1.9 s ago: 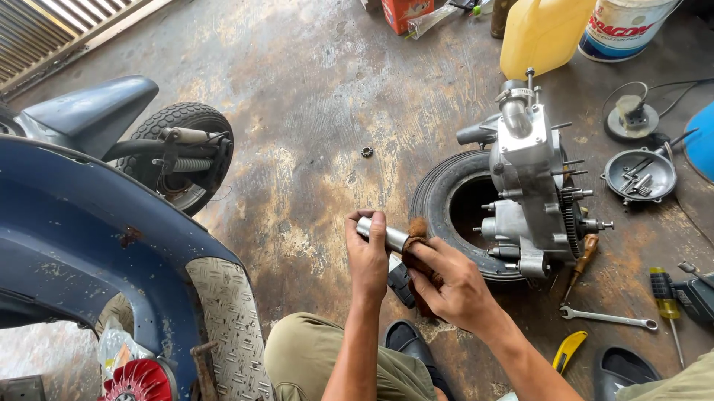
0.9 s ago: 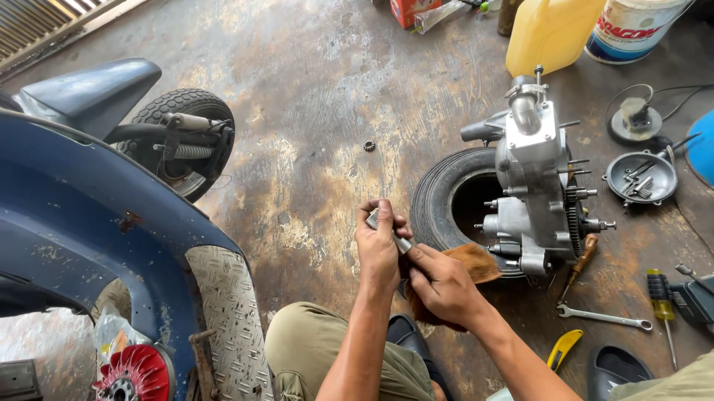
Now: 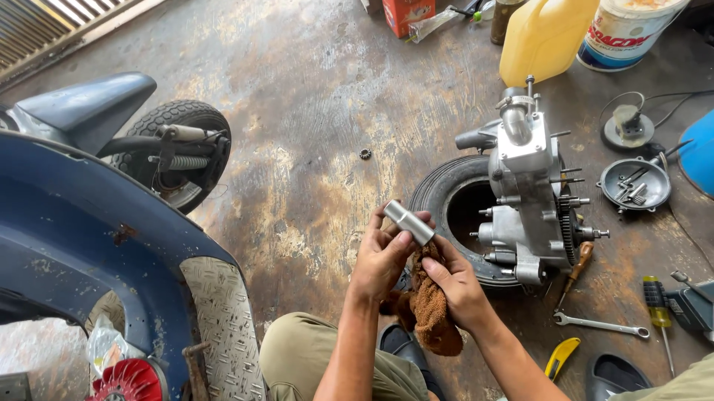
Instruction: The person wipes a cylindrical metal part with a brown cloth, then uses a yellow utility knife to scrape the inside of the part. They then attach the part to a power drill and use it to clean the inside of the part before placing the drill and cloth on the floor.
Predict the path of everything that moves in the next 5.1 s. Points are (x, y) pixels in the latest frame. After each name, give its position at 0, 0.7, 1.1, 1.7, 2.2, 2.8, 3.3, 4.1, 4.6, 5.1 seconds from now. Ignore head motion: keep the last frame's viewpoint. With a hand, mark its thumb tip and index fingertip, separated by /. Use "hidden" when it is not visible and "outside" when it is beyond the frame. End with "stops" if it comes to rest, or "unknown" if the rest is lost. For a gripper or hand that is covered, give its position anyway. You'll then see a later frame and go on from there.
cylindrical metal socket: (408, 223) (395, 227) (367, 222) (408, 239) (416, 238) (415, 240) (405, 244) (391, 237) (393, 236) (400, 241)
brown cloth: (428, 303) (465, 263) (436, 291) (443, 271) (445, 290) (453, 265) (445, 254) (444, 281) (423, 260) (425, 272)
left hand: (408, 240)/(391, 198) (408, 234)/(387, 203) (365, 211)/(357, 201) (424, 233)/(426, 209) (440, 247)/(446, 232) (425, 236)/(432, 251) (398, 232)/(410, 199) (378, 223)/(386, 200) (393, 227)/(385, 208) (407, 231)/(393, 210)
right hand: (427, 265)/(416, 236) (420, 264)/(400, 247) (442, 257)/(427, 234) (429, 254)/(431, 228) (429, 268)/(429, 256) (428, 265)/(427, 257) (446, 258)/(447, 241) (441, 259)/(452, 246) (408, 273)/(408, 247) (413, 270)/(403, 256)

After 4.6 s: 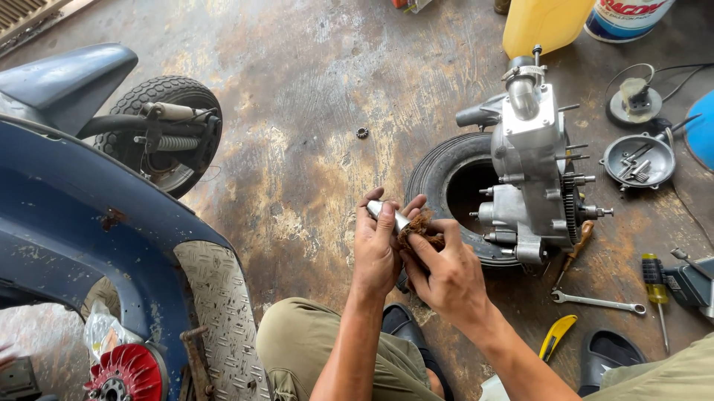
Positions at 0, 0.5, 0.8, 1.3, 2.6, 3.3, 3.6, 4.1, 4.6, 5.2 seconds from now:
cylindrical metal socket: (389, 218) (396, 223) (400, 225) (404, 225) (390, 240) (384, 239) (387, 236) (398, 230) (389, 228) (384, 233)
brown cloth: (419, 243) (422, 255) (420, 266) (423, 273) (421, 299) (414, 297) (417, 300) (413, 291) (426, 291) (446, 287)
left hand: (389, 209)/(381, 189) (403, 213)/(388, 192) (408, 212)/(398, 193) (412, 210)/(404, 198) (384, 204)/(390, 201) (343, 199)/(367, 205) (348, 199)/(374, 196) (378, 203)/(401, 209) (363, 203)/(378, 199) (359, 205)/(376, 198)
right hand: (405, 256)/(404, 229) (410, 252)/(399, 239) (413, 247)/(403, 239) (415, 248)/(418, 250) (401, 272)/(393, 267) (401, 267)/(385, 258) (401, 272)/(390, 261) (403, 256)/(393, 253) (408, 252)/(409, 246) (462, 238)/(439, 231)

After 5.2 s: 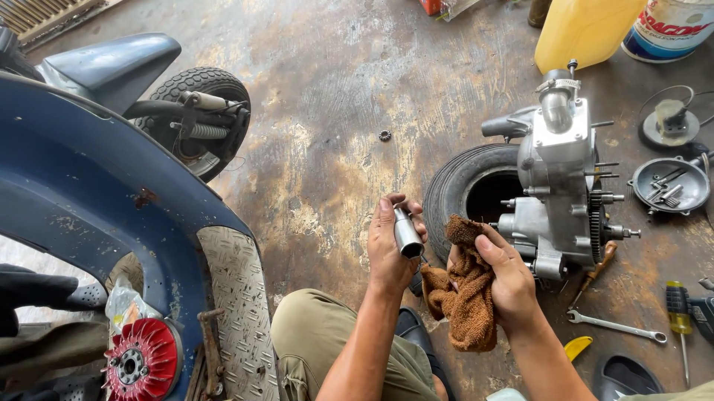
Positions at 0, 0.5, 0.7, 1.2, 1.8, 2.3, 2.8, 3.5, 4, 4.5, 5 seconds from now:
cylindrical metal socket: (405, 232) (406, 231) (407, 228) (432, 222) (449, 223) (459, 226) (445, 237) (452, 238) (455, 232) (443, 236) (440, 245)
brown cloth: (464, 290) (458, 288) (454, 288) (588, 273) (665, 281) (504, 265) (491, 289) (475, 291) (470, 280) (462, 283) (467, 269)
left hand: (383, 203)/(401, 197) (385, 203)/(401, 197) (386, 203)/(403, 198) (422, 221)/(426, 201) (428, 210)/(456, 216) (454, 230)/(467, 221) (447, 235)/(449, 231) (453, 230)/(458, 230) (452, 226)/(462, 222) (447, 228)/(447, 218) (446, 228)/(443, 241)
right hand: (484, 242)/(461, 234) (473, 248)/(453, 232) (460, 255)/(447, 232) (692, 281)/(687, 245) outside (504, 241)/(504, 227) (474, 265)/(467, 248) (465, 263)/(456, 243) (461, 254)/(462, 241) (455, 259)/(453, 250) (455, 266)/(458, 259)

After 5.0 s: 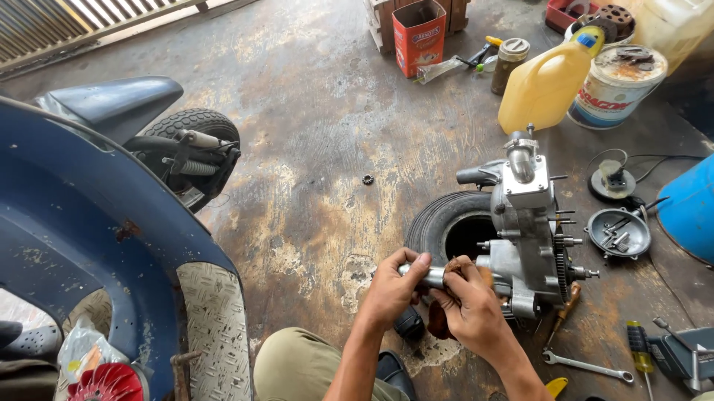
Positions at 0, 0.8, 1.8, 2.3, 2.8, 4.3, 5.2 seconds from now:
cylindrical metal socket: (423, 275) (422, 272) (394, 280) (409, 263) (422, 266) (424, 267) (413, 271)
brown cloth: (448, 299) (442, 328) (428, 330) (466, 291) (450, 323) stops
left hand: (428, 259)/(425, 272) (430, 261)/(422, 268) (357, 246)/(373, 259) (415, 246)/(405, 263) (427, 263)/(418, 243) (435, 273)/(424, 257) (419, 257)/(411, 247)
right hand: (437, 296)/(440, 289) (440, 288)/(426, 277) (417, 309)/(398, 293) (439, 296)/(423, 274) (444, 294)/(433, 268) (453, 288)/(435, 266) (427, 304)/(415, 288)

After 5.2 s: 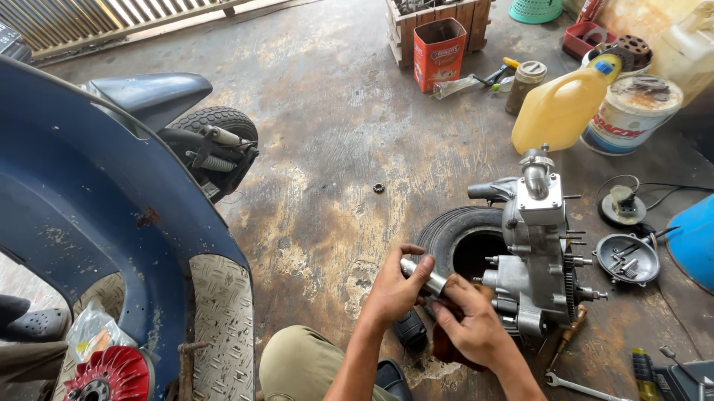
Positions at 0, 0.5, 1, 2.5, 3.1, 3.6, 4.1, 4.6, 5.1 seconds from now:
cylindrical metal socket: (424, 276) (430, 277) (428, 266) (432, 257) (423, 261) (434, 264) (449, 284) (431, 273) (436, 287)
brown cloth: (455, 329) (449, 325) (450, 315) (473, 298) (444, 285) (448, 291) (452, 311) (465, 299) (451, 299)
left hand: (431, 262)/(423, 253) (439, 264)/(428, 249) (434, 262)/(417, 235) (432, 262)/(427, 235) (438, 272)/(431, 254) (450, 278)/(445, 258) (463, 301)/(463, 277) (416, 255)/(432, 240) (428, 259)/(438, 277)
right hand: (436, 310)/(425, 293) (444, 299)/(440, 303) (447, 294)/(451, 279) (502, 285)/(490, 242) (438, 290)/(446, 251) (455, 284)/(466, 257) (471, 270)/(456, 261) (498, 268)/(471, 253) (456, 270)/(447, 266)

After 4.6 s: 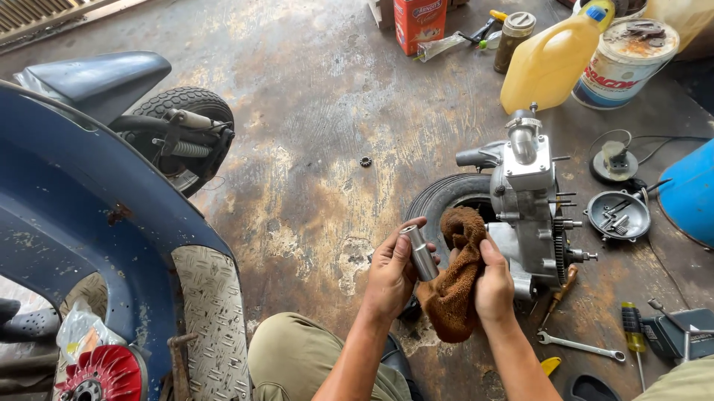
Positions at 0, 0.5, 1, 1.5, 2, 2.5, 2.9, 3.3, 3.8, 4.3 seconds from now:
cylindrical metal socket: (419, 253) (426, 267) (415, 275) (429, 260) (422, 260) (418, 254) (425, 256) (426, 246) (411, 244) (430, 258)
brown cloth: (455, 276) (441, 279) (442, 285) (446, 287) (445, 290) (440, 287) (448, 291) (454, 284) (431, 283) (444, 292)
left hand: (403, 236)/(419, 219) (416, 239)/(427, 256) (392, 232)/(420, 247) (434, 246)/(429, 259) (415, 238)/(424, 257) (403, 233)/(422, 248) (426, 246)/(428, 244) (414, 252)/(413, 224) (415, 259)/(410, 223) (432, 278)/(439, 242)
right hand: (487, 243)/(460, 229) (444, 249)/(434, 245) (442, 266)/(439, 251) (456, 250)/(446, 245) (447, 261)/(444, 260) (436, 274)/(439, 251) (447, 273)/(448, 250) (484, 260)/(486, 237) (434, 269)/(434, 241) (450, 249)/(440, 242)

